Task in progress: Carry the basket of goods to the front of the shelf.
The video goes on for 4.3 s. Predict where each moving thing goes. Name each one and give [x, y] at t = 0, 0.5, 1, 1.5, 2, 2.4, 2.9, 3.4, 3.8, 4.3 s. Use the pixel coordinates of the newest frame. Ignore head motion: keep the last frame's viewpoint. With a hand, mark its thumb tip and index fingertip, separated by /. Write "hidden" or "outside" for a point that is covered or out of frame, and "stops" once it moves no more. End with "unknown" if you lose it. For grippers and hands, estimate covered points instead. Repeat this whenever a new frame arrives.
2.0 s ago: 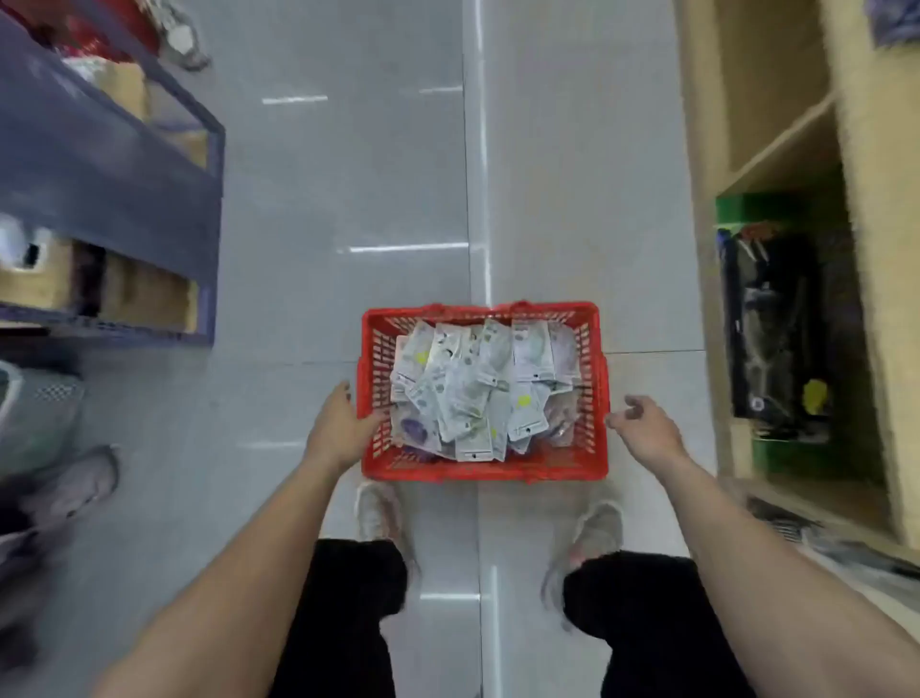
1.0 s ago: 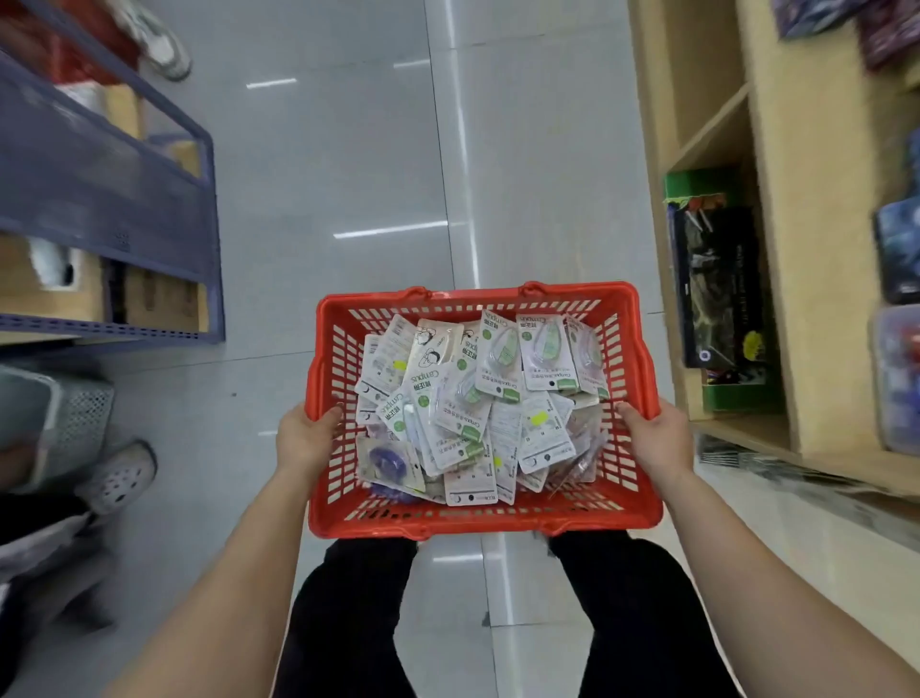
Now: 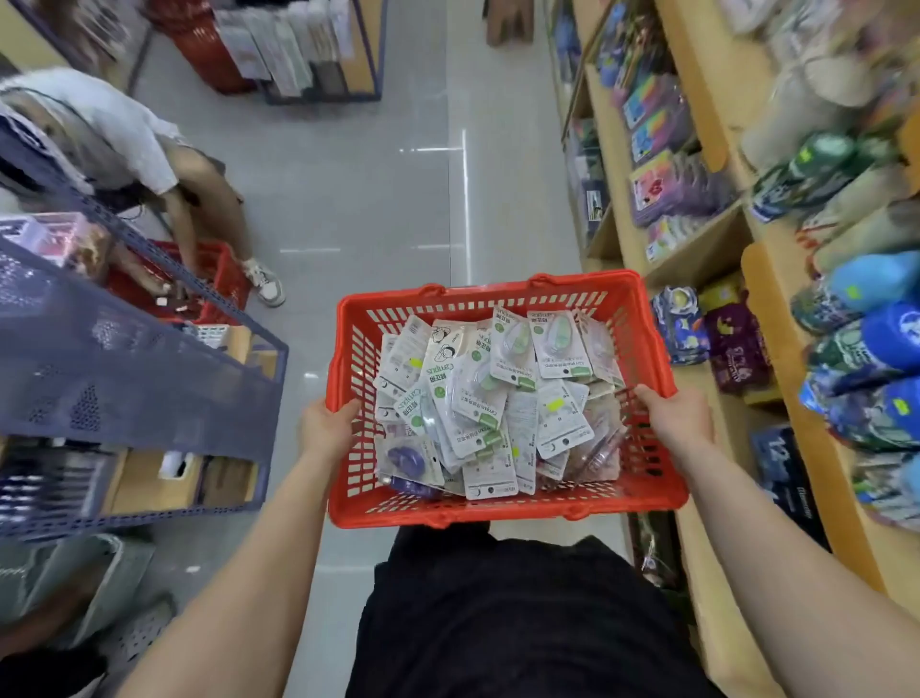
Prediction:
red shopping basket: [503, 402] [476, 210] [475, 56] outside outside outside outside outside outside outside
left hand: [357, 398]/[354, 403] [353, 199]/[350, 207] [372, 44]/[369, 53] outside outside outside outside outside outside outside
right hand: [638, 387]/[642, 399] [593, 187]/[595, 199] [577, 29]/[580, 37] outside outside outside outside outside outside outside

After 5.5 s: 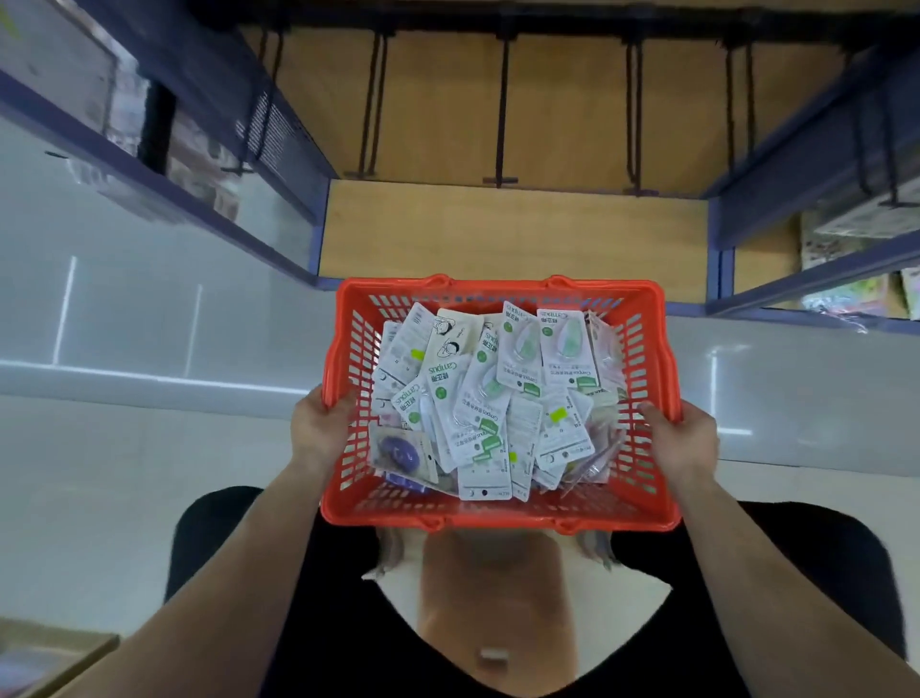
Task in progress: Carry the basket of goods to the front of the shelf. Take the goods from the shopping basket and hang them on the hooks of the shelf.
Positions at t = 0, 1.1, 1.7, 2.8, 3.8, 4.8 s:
red shopping basket: [500, 404] [501, 373] stops
green correction tape pack: [520, 347] [520, 347] [520, 347] [510, 351] [501, 375] [511, 340]
green correction tape pack: [568, 348] [568, 348] [539, 346] hidden [498, 366] [487, 324]
green correction tape pack: [484, 389] [484, 389] [486, 372] [482, 365] [487, 366] [475, 342]
left hand: [356, 389]/[356, 391] [483, 369]/[466, 352] [499, 367]/[482, 346] [477, 373]/[476, 349] [495, 369]/[475, 326] [496, 339]/[483, 308]
right hand: [646, 400]/[647, 410] [539, 348]/[554, 331] [537, 347]/[550, 333] [511, 350]/[514, 346] [501, 373]/[503, 352] [513, 331]/[512, 323]

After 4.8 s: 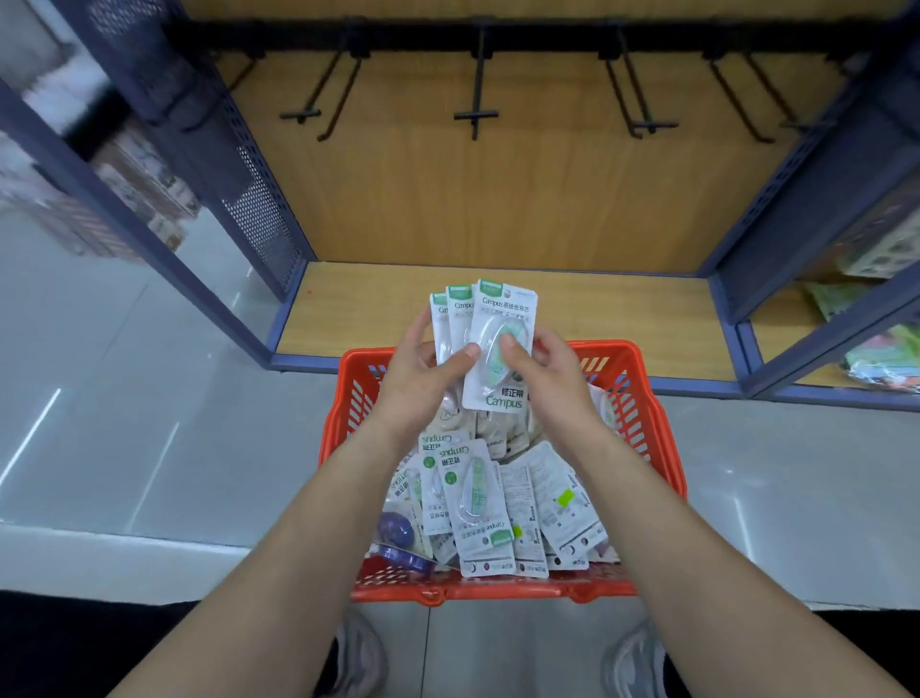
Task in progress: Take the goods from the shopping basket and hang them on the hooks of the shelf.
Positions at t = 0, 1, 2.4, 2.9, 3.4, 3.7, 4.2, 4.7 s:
green correction tape pack: [500, 347] [293, 238] [240, 141] stops
green correction tape pack: [463, 334] [172, 239] [168, 200] [200, 179] [223, 152] stops
green correction tape pack: [443, 338] [64, 249] [40, 228] [36, 233] [104, 219] [130, 167] stops
left hand: [477, 350]/[457, 310] [143, 266]/[116, 225] [103, 237]/[82, 214] [97, 241]/[77, 222] [148, 225]/[130, 207] [166, 171]/[161, 152] [166, 170]/[157, 157] [152, 163]/[159, 144]
right hand: [502, 338]/[501, 334] [275, 234]/[280, 213] [163, 208]/[173, 205] [185, 170]/[194, 171] [219, 199]/[252, 185] [254, 223]/[276, 224] [269, 251]/[285, 251] [286, 250]/[300, 250]

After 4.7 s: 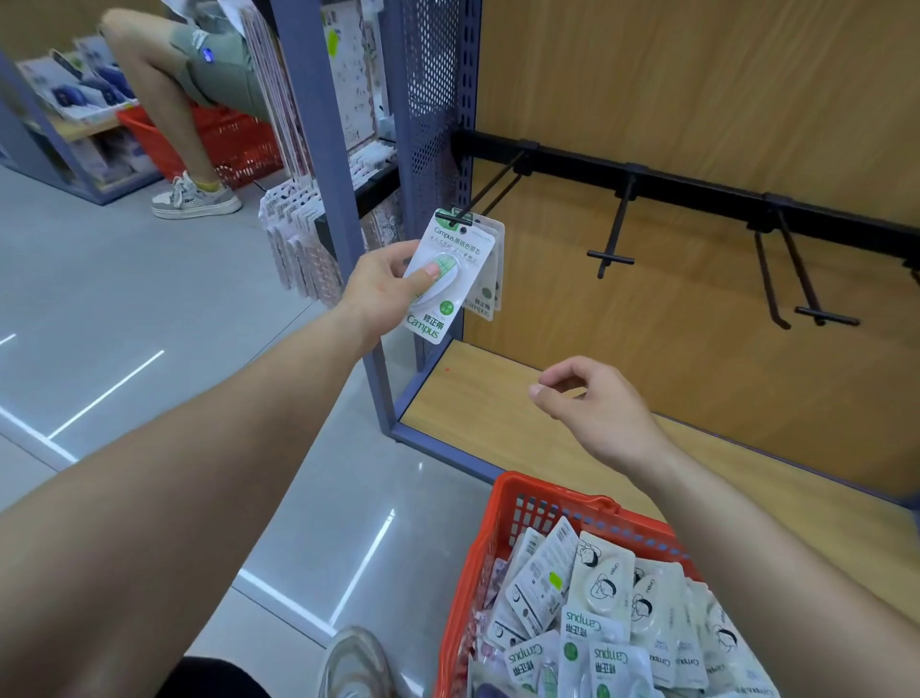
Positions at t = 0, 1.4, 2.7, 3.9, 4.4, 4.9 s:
green correction tape pack: [444, 276] [476, 258] stops
green correction tape pack: [621, 674] outside [558, 648] [647, 659] [648, 635] [647, 598]
green correction tape pack: [582, 648] [577, 635] [572, 625] hidden hidden hidden
purple correction tape pack: hidden hidden outside outside outside [835, 651]
left hand: [435, 264]/[443, 248] outside/[558, 588] [596, 675]/[587, 631] [701, 681]/[677, 633] [717, 680]/[690, 620] [744, 657]/[701, 571]
right hand: [530, 382]/[540, 385] outside/[648, 665] [717, 660]/[732, 657] [781, 644]/outside [830, 688]/[827, 664] [889, 612]/[901, 570]

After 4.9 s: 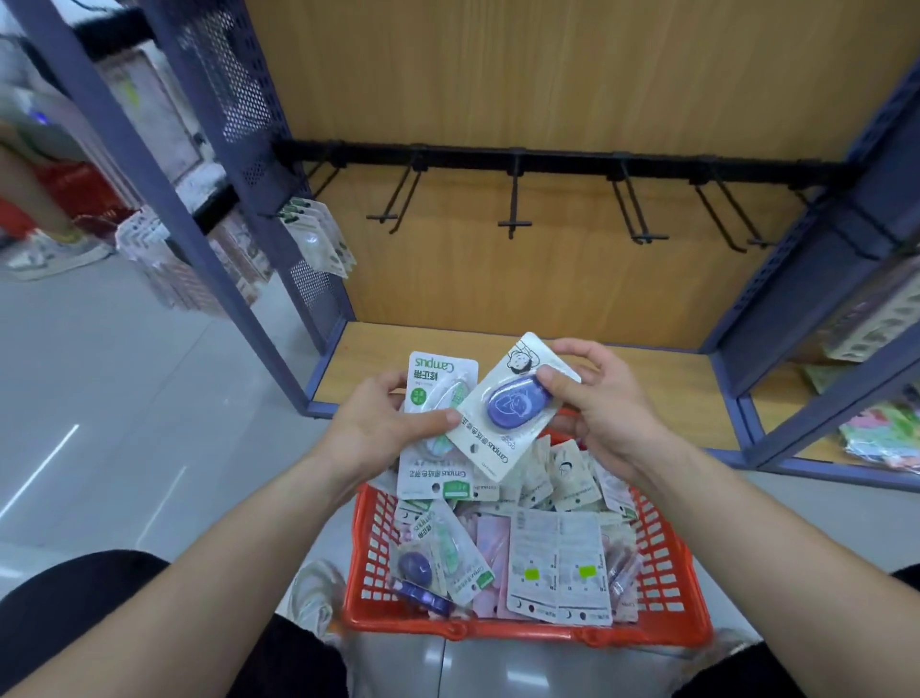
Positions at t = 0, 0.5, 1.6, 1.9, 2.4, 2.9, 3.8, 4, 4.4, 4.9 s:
green correction tape pack: [438, 425] [315, 326] [308, 313] [317, 307] [332, 307] [310, 297] [303, 259] [313, 247] stops
green correction tape pack: hidden [331, 320] [300, 343] [314, 326] [284, 310] [254, 295] [236, 297] [265, 276] [274, 264] [274, 264]
purple correction tape pack: [513, 404] [383, 368] [396, 253] stops
left hand: [459, 420]/[444, 389] [326, 322]/[317, 305] [309, 299]/[298, 285] [315, 302]/[298, 284] [335, 326]/[325, 303] [272, 303]/[269, 293] [233, 302]/[229, 294] [259, 290]/[256, 277] [261, 273]/[262, 256] [255, 269]/[262, 252]
right hand: [535, 374]/[545, 353] [405, 373]/[411, 350] [375, 293]/[398, 292] [318, 341]/[332, 324] [346, 283]/[362, 271] [316, 307]/[315, 308] [301, 270]/[318, 268] [309, 283]/[329, 267] [344, 311]/[359, 287] [350, 325]/[362, 303]

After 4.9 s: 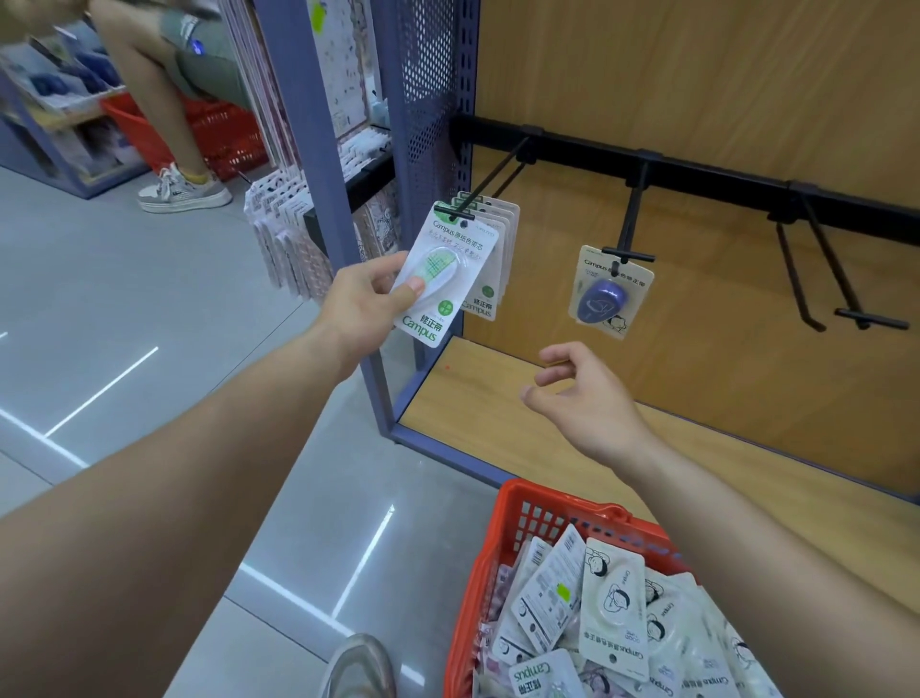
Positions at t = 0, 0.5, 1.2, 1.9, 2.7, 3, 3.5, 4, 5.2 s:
green correction tape pack: [440, 275] [471, 262] stops
white cartoon correction tape packs: [614, 607] [614, 607] [614, 607] [631, 610] [689, 636] [626, 596] [629, 607] [806, 682] outside
white cartoon correction tape pack: hidden hidden hidden hidden hidden [686, 636] [717, 625] outside hidden
left hand: [416, 277]/[430, 256] [460, 298]/[418, 261] [592, 661]/[559, 603] [625, 605]/[610, 592] [681, 649]/[668, 605] [633, 612]/[608, 562] [626, 624]/[613, 579] outside/[780, 641] outside/[835, 624]
right hand: [519, 384]/[538, 355] [537, 407]/[552, 377] [719, 690]/[734, 645] [686, 625]/[701, 635] [722, 643]/[710, 623] [717, 637]/[707, 624] [745, 639]/[739, 638] outside/[867, 697] outside

